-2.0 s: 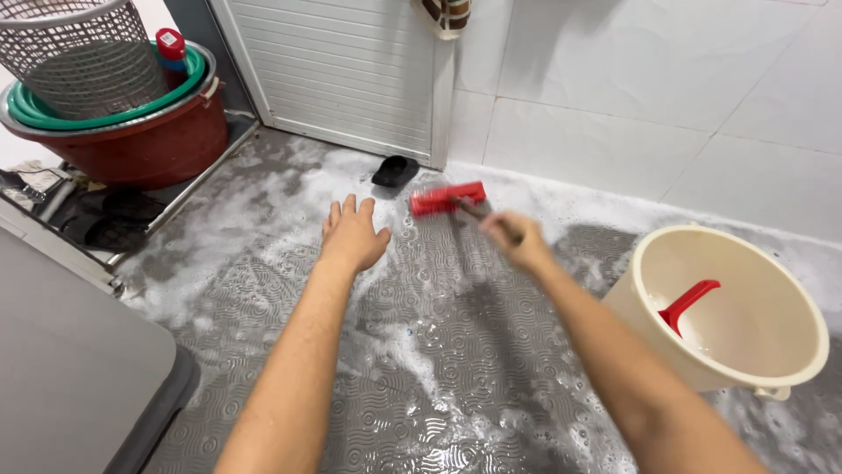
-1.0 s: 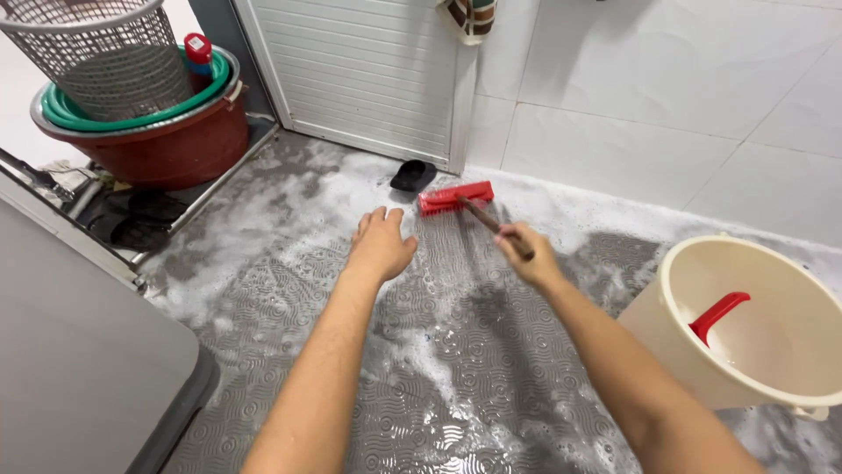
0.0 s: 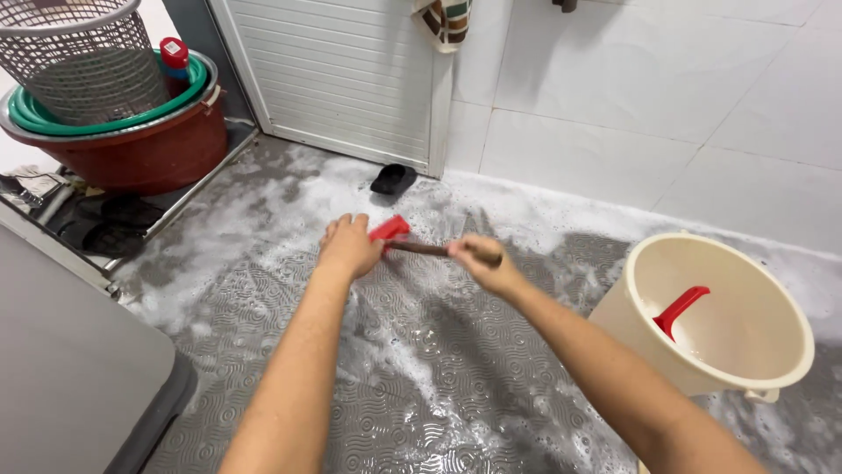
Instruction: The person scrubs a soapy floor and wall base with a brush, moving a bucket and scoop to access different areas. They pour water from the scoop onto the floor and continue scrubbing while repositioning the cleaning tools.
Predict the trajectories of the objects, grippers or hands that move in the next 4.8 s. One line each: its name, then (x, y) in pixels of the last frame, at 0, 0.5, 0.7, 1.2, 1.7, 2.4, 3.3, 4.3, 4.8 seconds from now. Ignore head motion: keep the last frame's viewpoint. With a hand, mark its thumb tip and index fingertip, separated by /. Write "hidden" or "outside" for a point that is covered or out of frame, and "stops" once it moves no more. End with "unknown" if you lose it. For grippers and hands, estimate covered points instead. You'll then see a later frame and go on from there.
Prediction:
red scrub brush with wooden handle: (399, 244) (388, 277) (388, 286) (370, 283) (356, 315) (355, 289) (405, 332) (392, 330) (470, 295)
left hand: (380, 244)/(365, 218) (384, 241)/(368, 214) (383, 233)/(367, 196) (346, 252)/(325, 217) (311, 263)/(283, 225) (327, 250)/(302, 214) (298, 261)/(270, 229) (281, 266)/(256, 236) (386, 239)/(369, 211)
right hand: (452, 249)/(452, 257) (456, 259)/(458, 271) (469, 251)/(471, 258) (463, 240)/(466, 259) (465, 268)/(461, 283) (427, 258)/(426, 280) (462, 246)/(476, 271) (452, 240)/(455, 261) (533, 239)/(530, 264)

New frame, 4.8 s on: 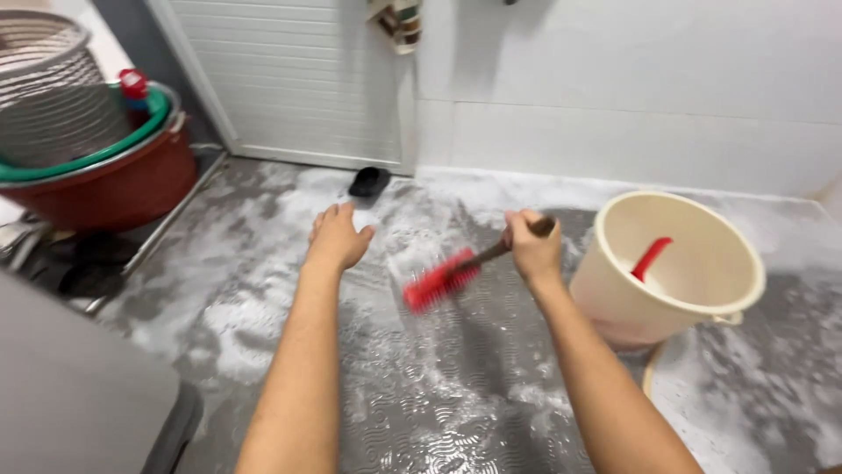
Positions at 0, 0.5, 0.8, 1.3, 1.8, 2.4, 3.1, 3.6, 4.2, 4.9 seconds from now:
red scrub brush with wooden handle: (455, 273) (476, 233) (513, 253) (543, 272) (517, 164) (502, 224) (497, 206) (538, 197) (536, 172) (507, 283)
left hand: (368, 228)/(348, 203) (368, 232)/(348, 201) (384, 235)/(367, 204) (398, 225)/(381, 197) (408, 235)/(391, 210) (413, 225)/(396, 200) (408, 228)/(392, 203) (404, 231)/(388, 207) (400, 239)/(384, 216) (406, 232)/(390, 209)
right hand: (509, 213)/(509, 237) (506, 236)/(503, 247) (557, 216)/(552, 238) (622, 153)/(617, 176) (525, 172)/(526, 176) (544, 213)/(535, 221) (537, 214)/(531, 222) (557, 189)/(559, 210) (511, 209)/(517, 206) (560, 264)/(551, 270)

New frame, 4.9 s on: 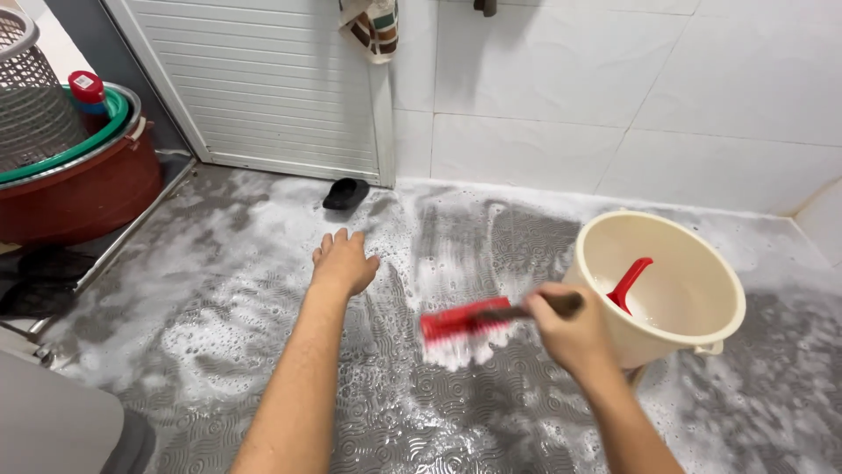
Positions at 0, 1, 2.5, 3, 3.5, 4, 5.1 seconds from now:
red scrub brush with wooden handle: (482, 317) (485, 279) (363, 272) (448, 320) (328, 314) (315, 306) (405, 300)
left hand: (377, 259)/(360, 234) (373, 262)/(355, 239) (420, 294)/(408, 257) (512, 276)/(507, 267) (388, 300)/(388, 296) (379, 306)/(379, 303) (455, 292)/(455, 284)
right hand: (536, 298)/(526, 303) (546, 240)/(533, 247) (445, 269)/(443, 271) (583, 175)/(572, 187) (467, 250)/(469, 267) (451, 298)/(453, 308) (514, 221)/(511, 232)

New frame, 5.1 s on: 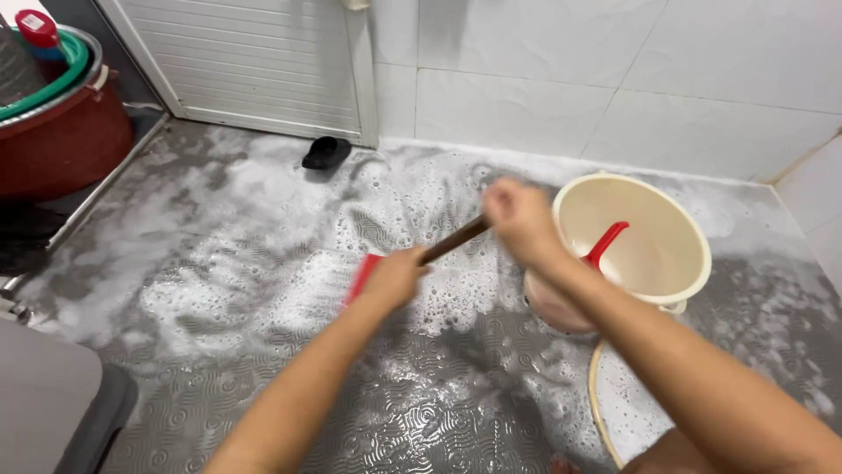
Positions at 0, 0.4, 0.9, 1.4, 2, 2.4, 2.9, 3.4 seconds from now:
red scrub brush with wooden handle: (374, 276) (362, 290) (310, 285) (487, 321) (575, 306) (566, 314) (523, 257) (480, 312)
cream plastic bucket with red scoop: (621, 253) (621, 253) (621, 253) (621, 253) (594, 223) (450, 200) (260, 198) (229, 228)
left hand: (427, 269)/(427, 262) (413, 266)/(409, 261) (371, 267)/(366, 261) (533, 261)/(549, 240) (551, 271)/(538, 257) (453, 242)/(445, 230) (301, 225)/(280, 222) (366, 234)/(352, 197)
right hand: (487, 196)/(484, 208) (461, 182)/(464, 198) (418, 232)/(422, 235) (664, 155)/(662, 191) (697, 149)/(700, 182) (694, 147)/(694, 175) (669, 196)/(666, 199) (512, 242)/(515, 267)

